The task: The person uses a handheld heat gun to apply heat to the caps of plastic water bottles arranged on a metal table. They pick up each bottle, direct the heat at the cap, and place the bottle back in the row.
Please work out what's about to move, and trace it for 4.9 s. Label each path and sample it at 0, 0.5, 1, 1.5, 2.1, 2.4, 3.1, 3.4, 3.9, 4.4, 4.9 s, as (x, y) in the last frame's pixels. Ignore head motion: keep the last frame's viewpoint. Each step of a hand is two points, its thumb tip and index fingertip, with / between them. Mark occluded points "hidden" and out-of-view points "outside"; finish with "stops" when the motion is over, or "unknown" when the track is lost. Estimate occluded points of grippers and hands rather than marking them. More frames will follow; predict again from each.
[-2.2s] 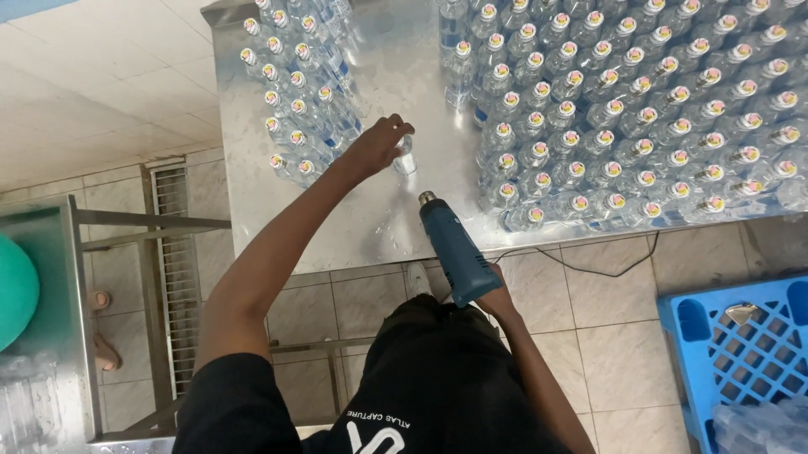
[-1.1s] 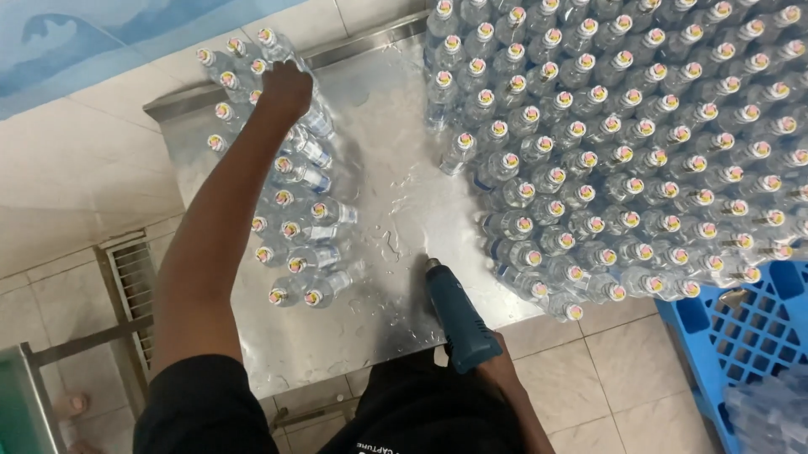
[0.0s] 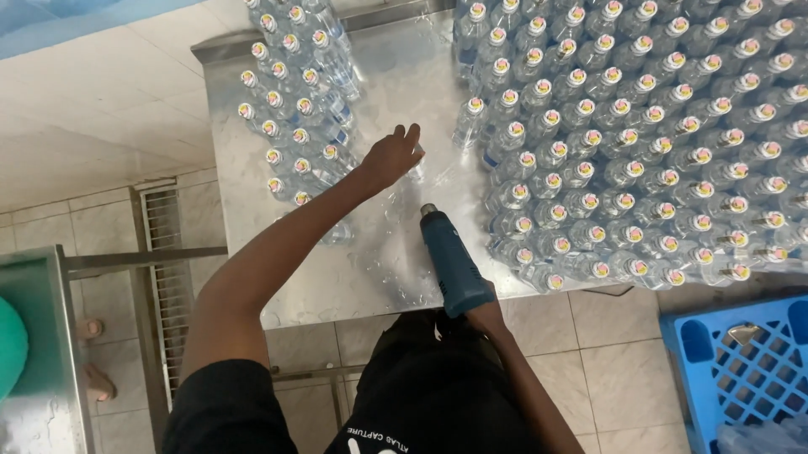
blue heat gun: (454, 261) (458, 271) (459, 270) (456, 275) (455, 281) (456, 281) (462, 276) (465, 277) (469, 284) (461, 278) (461, 270)
clear capped water bottle: (414, 161) (415, 164) (409, 165) (410, 165) (358, 97) stops
clear capped water bottle: (468, 127) (468, 127) (468, 127) (468, 127) (468, 127) (475, 126) (424, 163) (423, 158) (421, 162) (415, 162) (409, 157)
left hand: (421, 154)/(415, 135) (409, 159)/(416, 152) (390, 163)/(415, 153) (405, 158)/(413, 139) (346, 81)/(355, 60) (484, 138)/(503, 111) (426, 159)/(427, 145) (415, 169)/(428, 141) (412, 155)/(420, 148) (408, 161)/(419, 149) (391, 162)/(417, 146)
right hand: (439, 284)/(447, 284) (446, 293)/(456, 297) (450, 299)/(465, 314) (452, 309)/(465, 312) (455, 305)/(454, 297) (455, 303)/(456, 311) (454, 308)/(460, 316) (450, 306)/(458, 317) (453, 308)/(464, 324) (449, 308)/(461, 322) (450, 303)/(459, 312)

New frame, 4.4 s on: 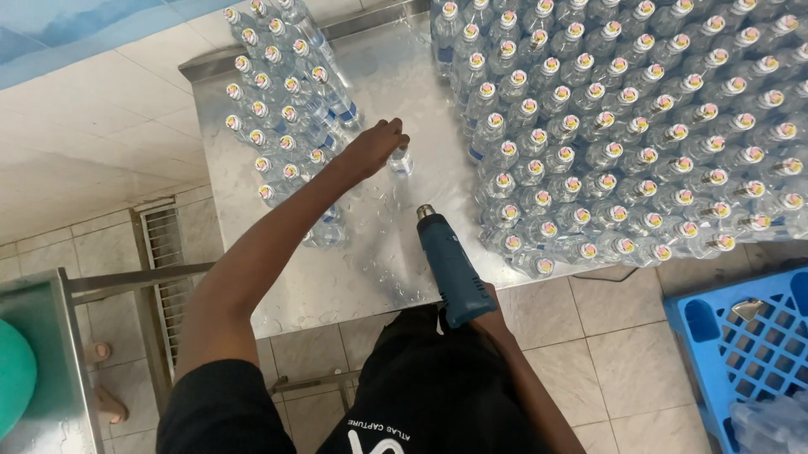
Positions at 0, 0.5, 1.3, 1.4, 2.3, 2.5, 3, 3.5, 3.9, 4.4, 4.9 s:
clear capped water bottle: (399, 158) (392, 153) (332, 130) (335, 131) (329, 126) stops
clear capped water bottle: (446, 38) (446, 38) (446, 38) (446, 38) (407, 131) (403, 168) (400, 161) (398, 166) (397, 168) (392, 169) (353, 154)
left hand: (392, 158)/(402, 145) (375, 160)/(399, 141) (325, 123)/(326, 108) (330, 110)/(334, 98) (394, 119)/(408, 106) (382, 165)/(408, 154) (381, 157)/(404, 133) (411, 152)/(403, 149) (402, 162)/(396, 145) (389, 167)/(396, 155) (342, 151)/(342, 130)
right hand: (442, 296)/(455, 309) (443, 292)/(454, 300) (448, 304)/(455, 308) (450, 301)/(458, 307) (457, 312)/(458, 308) (458, 311)/(459, 308) (455, 303)/(456, 302) (453, 308)/(454, 309) (449, 293)/(451, 297) (444, 287)/(445, 293) (447, 306)/(458, 306)

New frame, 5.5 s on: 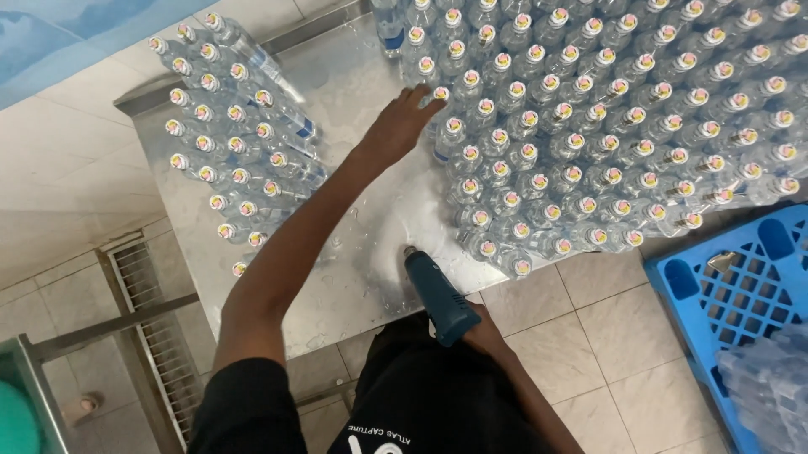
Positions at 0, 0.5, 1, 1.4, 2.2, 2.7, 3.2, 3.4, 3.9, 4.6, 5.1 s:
blue heat gun: (438, 296) (444, 298) (427, 280) (440, 284) (431, 272) (432, 292) (435, 292) (437, 291) (434, 260) (433, 261) (424, 263)
clear capped water bottle: (434, 115) (393, 154) (366, 192) (366, 191) (360, 187) (320, 147) (314, 136) stops
clear capped water bottle: (391, 25) (391, 25) (391, 25) (391, 25) (391, 25) (391, 25) (388, 13) (390, 10) (377, 140) (378, 155) (376, 157)
left hand: (417, 122)/(442, 105) (397, 138)/(387, 130) (370, 182)/(357, 172) (355, 198)/(368, 178) (363, 181)/(351, 166) (312, 140)/(307, 122) (363, 6)/outside outside (379, 131)/(375, 118) (371, 148)/(371, 132) (372, 149)/(368, 135)
right hand: (444, 319)/(446, 319) (439, 329)/(442, 325) (425, 319)/(443, 320) (432, 314)/(444, 315) (432, 317)/(446, 314) (436, 319)/(441, 325) (435, 319)/(434, 308) (435, 320)/(436, 309) (416, 302)/(420, 298) (422, 295)/(433, 301) (416, 293)/(424, 301)

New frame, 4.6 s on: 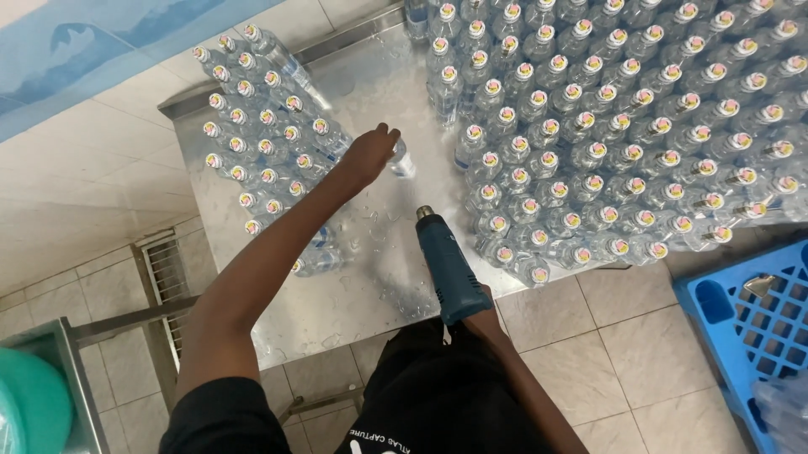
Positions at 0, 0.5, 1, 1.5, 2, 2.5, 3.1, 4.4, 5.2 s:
blue heat gun: (451, 266) (441, 267) (441, 263) (443, 280) (442, 281) (442, 285) (453, 271) (446, 272) (452, 280)
clear capped water bottle: (400, 159) (398, 161) (395, 157) (350, 94) (294, 66) stops
clear capped water bottle: (417, 19) (417, 19) (417, 19) (417, 19) (417, 19) (410, 29) (404, 173) (395, 170) (326, 98)
left hand: (394, 153)/(395, 138) (395, 154)/(391, 141) (391, 146)/(398, 131) (341, 92)/(339, 77) (330, 17)/(346, 3) (404, 43)/(412, 27) (400, 165)/(404, 153) (383, 157)/(397, 145) (313, 86)/(312, 65)
right hand: (438, 299)/(449, 306) (432, 297)/(440, 305) (442, 298)/(450, 304) (442, 305)/(446, 292) (442, 303)/(450, 284) (441, 315)/(461, 299) (436, 312)/(452, 296) (443, 312)/(454, 309) (451, 305)/(455, 302)

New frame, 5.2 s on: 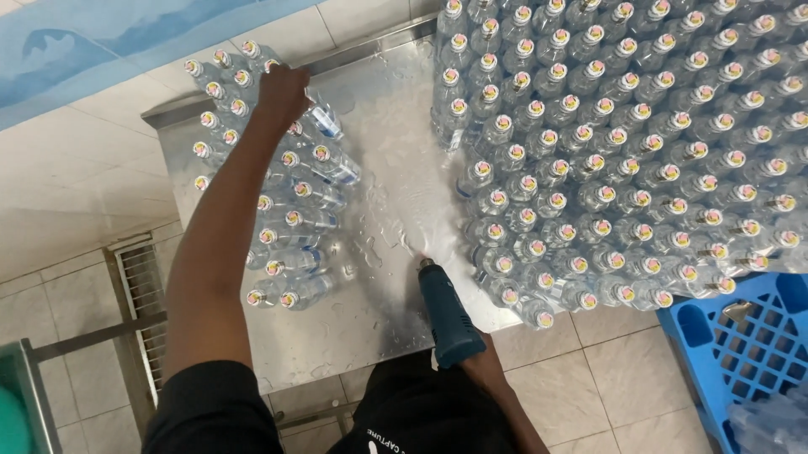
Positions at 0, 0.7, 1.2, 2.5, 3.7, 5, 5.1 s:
clear capped water bottle: (444, 96) (442, 74) (390, 150) (394, 197) (384, 140) (294, 62) (294, 62)
clear capped water bottle: (453, 59) (453, 59) (453, 59) (453, 59) (453, 59) (425, 118) (405, 151)
left hand: (308, 103)/(308, 81) (458, 53)/(463, 34) (391, 132)/(381, 114) (386, 190)/(395, 180) (368, 117)/(372, 107) (424, 101)/(422, 86) (411, 132)/(402, 116)
right hand: (447, 342)/(451, 336) (448, 340)/(456, 339) (447, 342)/(456, 341) (434, 338)/(453, 346) (446, 337)/(445, 321) (446, 341)/(448, 335) (444, 344)/(446, 338)

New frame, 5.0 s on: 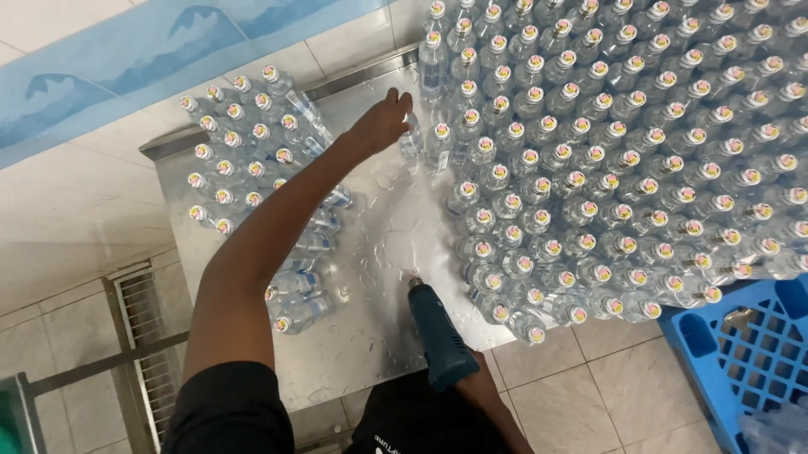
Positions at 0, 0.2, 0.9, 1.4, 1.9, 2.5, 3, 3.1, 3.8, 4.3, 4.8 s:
clear capped water bottle: (410, 143) (392, 171) (398, 229) (395, 225) (391, 228) (393, 221) (316, 120) (315, 118) stops
clear capped water bottle: (439, 149) (439, 149) (439, 149) (439, 149) (439, 149) (439, 149) (439, 149) (439, 149) (426, 165) (406, 233) (405, 232)
left hand: (411, 126)/(409, 112) (401, 155)/(391, 140) (404, 223)/(390, 209) (396, 222)/(389, 207) (383, 222)/(391, 210) (386, 215)/(387, 204) (301, 104)/(304, 105) (289, 100)/(295, 98) (430, 157)/(430, 141) (413, 229)/(411, 211) (402, 229)/(407, 212)
right hand: (442, 360)/(445, 354) (440, 363)/(443, 357) (444, 371)/(447, 374) (443, 374)/(445, 376) (438, 372)/(448, 376) (446, 366)/(446, 349) (449, 358)/(449, 342) (445, 358)/(450, 335) (441, 363)/(450, 355) (436, 365)/(447, 356) (442, 372)/(453, 364)

